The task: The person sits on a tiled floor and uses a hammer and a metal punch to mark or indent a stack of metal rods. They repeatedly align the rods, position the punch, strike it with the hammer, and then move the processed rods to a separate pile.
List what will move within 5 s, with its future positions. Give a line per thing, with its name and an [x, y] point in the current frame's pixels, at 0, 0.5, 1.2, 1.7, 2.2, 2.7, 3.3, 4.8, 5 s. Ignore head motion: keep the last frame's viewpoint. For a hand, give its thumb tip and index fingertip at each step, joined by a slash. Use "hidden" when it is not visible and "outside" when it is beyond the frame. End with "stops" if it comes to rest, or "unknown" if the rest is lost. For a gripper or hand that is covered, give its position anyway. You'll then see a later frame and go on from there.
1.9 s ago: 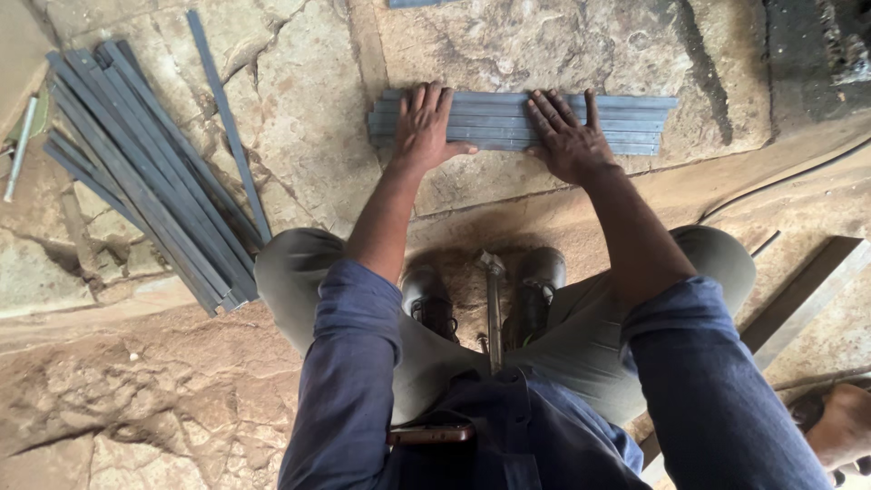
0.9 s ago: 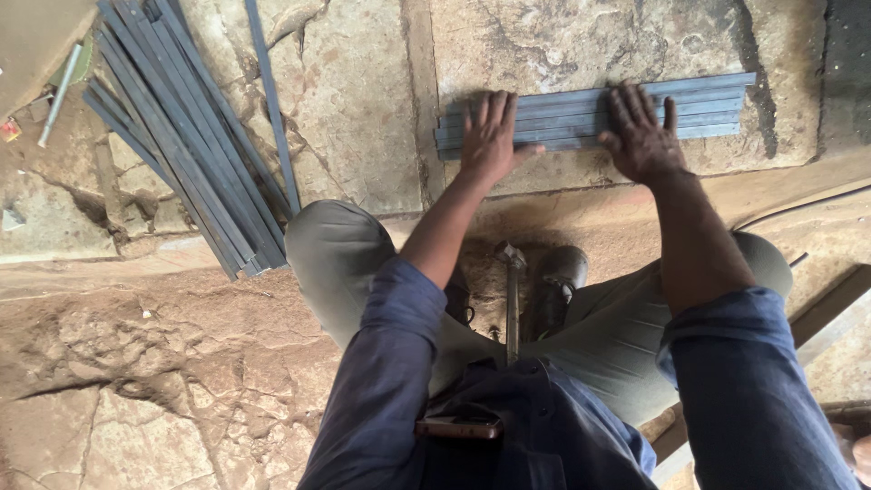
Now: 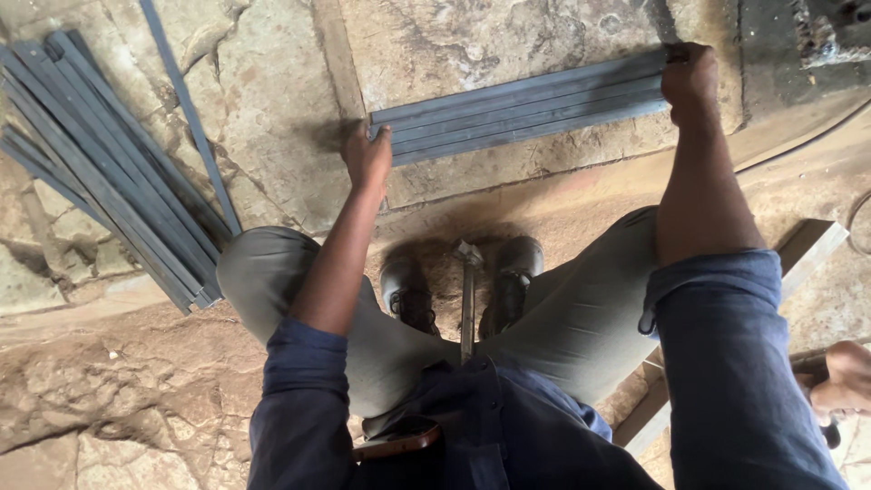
left hand: [387, 128]/[373, 123] [391, 127]/[374, 120] [392, 130]/[366, 133] [361, 114]/[391, 145] [367, 112]/[388, 146] [361, 114]/[370, 123] [370, 110]/[373, 120] [364, 114]/[370, 126] [362, 114]/[371, 126]
right hand: [677, 65]/[667, 48] [674, 67]/[671, 46] [652, 67]/[647, 51] [666, 77]/[667, 58] [671, 76]/[673, 57] [678, 79]/[672, 59] [668, 74]/[672, 60] [684, 87]/[709, 55] [692, 79]/[705, 51]

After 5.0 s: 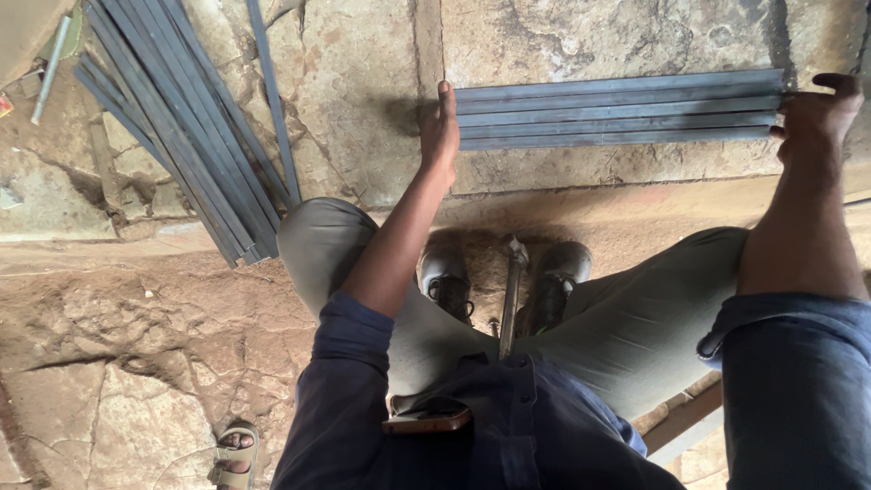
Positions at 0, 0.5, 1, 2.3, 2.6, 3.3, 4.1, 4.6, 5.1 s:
steel-handled hammer: [512, 289] [512, 289] [512, 289] [512, 289] [512, 289] [523, 273] [578, 174] [526, 214] [519, 229]
pointed metal punch: hidden hidden hidden hidden outside [496, 86] [426, 75] [420, 79] [429, 82]
left hand: [444, 84]/[445, 98] [447, 83]/[446, 95] [446, 81]/[445, 97] [562, 210]/[575, 165] [601, 194]/[599, 159] [494, 73]/[499, 74] [438, 69]/[427, 71] [434, 74]/[408, 69] [444, 81]/[430, 74]
right hand: [799, 103]/[822, 75] [791, 108]/[819, 78] [782, 109]/[811, 70] unknown

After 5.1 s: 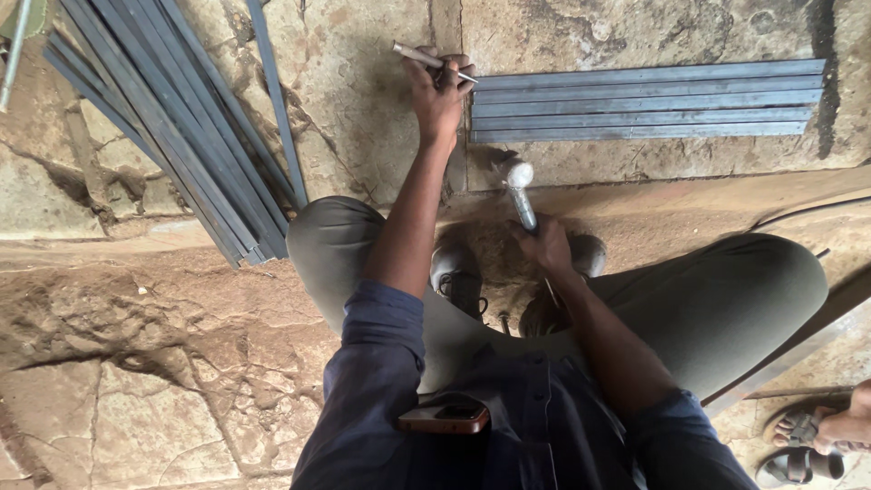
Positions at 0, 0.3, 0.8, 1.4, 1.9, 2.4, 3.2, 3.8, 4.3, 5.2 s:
steel-handled hammer: [528, 220] [526, 221] [527, 223] [527, 222] [612, 185] [579, 105] [561, 212] [560, 214] [558, 216] [574, 142]
pointed metal punch: [434, 63] [435, 62] [438, 63] [444, 59] [481, 53] [484, 57] [437, 69] [440, 70] [446, 68] [483, 82]
left hand: [450, 62]/[435, 52] [451, 61]/[434, 49] [453, 66]/[439, 50] [462, 62]/[448, 49] [486, 57]/[481, 40] [488, 47]/[487, 34] [450, 67]/[443, 59] [456, 70]/[447, 63] [461, 71]/[454, 61] [487, 79]/[488, 73]
right hand: [511, 226]/[519, 218] [511, 227]/[517, 224] [511, 226]/[519, 223] [509, 225]/[519, 223] [610, 203]/[592, 207] [564, 100]/[568, 132] [562, 195]/[551, 226] [560, 197]/[549, 226] [559, 200]/[548, 227] [543, 142]/[557, 161]

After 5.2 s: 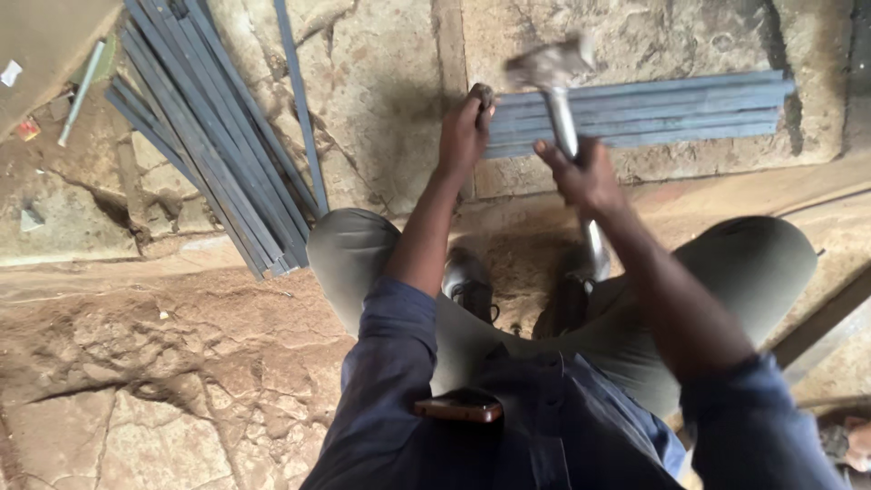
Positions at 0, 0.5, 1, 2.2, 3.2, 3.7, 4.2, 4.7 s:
steel-handled hammer: [569, 147] [566, 222] [563, 216] [563, 219] [577, 122] [569, 222] [563, 218] [564, 217]
pointed metal punch: [485, 103] [434, 93] [442, 103] [447, 103] [490, 106] [420, 98] [435, 110] [440, 112]
left hand: [488, 101]/[489, 95] [449, 90]/[439, 87] [456, 101]/[450, 95] [463, 105]/[457, 100] [497, 103]/[495, 99] [435, 92]/[428, 90] [450, 108]/[441, 103] [453, 111]/[444, 106]
right hand: [542, 147]/[555, 164] [553, 209]/[554, 228] [546, 207]/[549, 226] [547, 208]/[549, 229] [577, 138]/[580, 140] [550, 213]/[553, 225] stops

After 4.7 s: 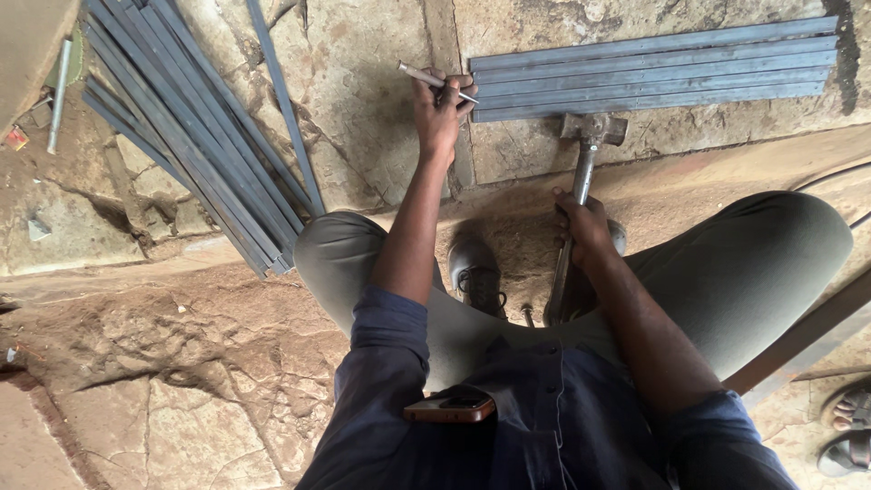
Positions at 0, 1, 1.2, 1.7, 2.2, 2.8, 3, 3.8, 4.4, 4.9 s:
steel-handled hammer: [580, 195] [584, 193] [660, 179] [568, 100] [581, 189] [576, 185] [575, 186] [576, 187] [591, 179] [816, 156]
pointed metal punch: [438, 83] [452, 76] [475, 76] [494, 77] [427, 79] [440, 79] [442, 79] [445, 78] [457, 77] [498, 88]
left hand: [452, 81]/[442, 76] [472, 83]/[465, 74] [488, 81]/[483, 71] [499, 76]/[497, 64] [443, 71]/[434, 68] [458, 80]/[447, 71] [459, 80]/[449, 73] [464, 81]/[455, 74] [477, 83]/[470, 80] [507, 89]/[501, 84]
right hand: [556, 190]/[564, 205] [567, 190]/[567, 205] [640, 201]/[625, 197] [557, 126]/[574, 119] [556, 188]/[563, 192] [550, 186]/[558, 189] [550, 186]/[557, 190] [549, 186]/[556, 190] [578, 171]/[575, 184] [754, 155]/[705, 114]

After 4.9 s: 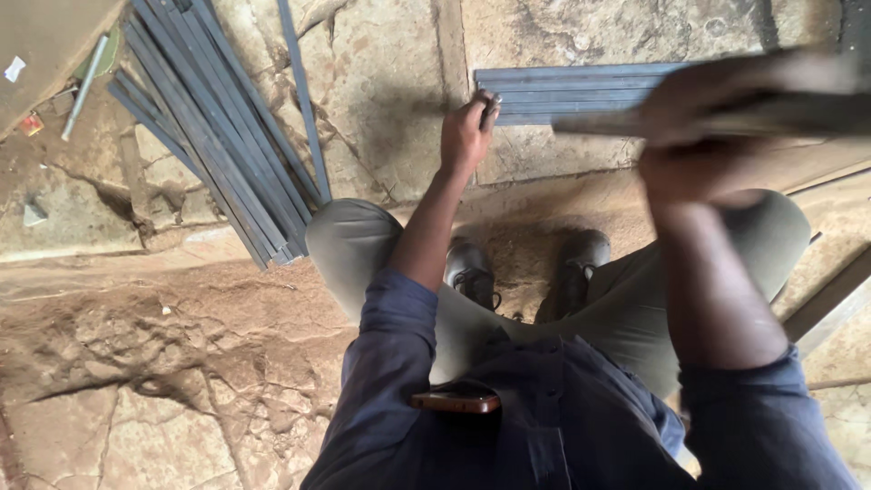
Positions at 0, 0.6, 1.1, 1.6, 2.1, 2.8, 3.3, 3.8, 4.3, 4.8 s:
bundle of flat blue-grey metal rods: [626, 94] [626, 94] [626, 94] [641, 71] outside outside outside outside stops
steel-handled hammer: [749, 120] [595, 222] [586, 208] [600, 179] [607, 114] [637, 25] [644, 12] [569, 138] [503, 125] [720, 37]
pointed metal punch: [489, 109] [420, 99] [422, 74] [375, 101] [392, 73] [413, 72] [429, 64] [416, 58] [411, 65] [415, 85]
left hand: [496, 109]/[491, 105] [437, 89]/[429, 89] [434, 56]/[424, 55] [383, 79]/[374, 76] [402, 59]/[389, 52] [425, 60]/[416, 54] [444, 48]/[433, 43] [433, 50]/[415, 49] [424, 63]/[407, 61] [444, 90]/[409, 86]
right hand: [703, 121]/[663, 97] [583, 204]/[584, 215] [576, 237]/[573, 242] [592, 196]/[584, 196] [605, 140]/[589, 154] [632, 42]/[618, 75] [639, 23]/[625, 60] [571, 157]/[563, 180] [511, 136]/[508, 163] [691, 49]/[691, 66]

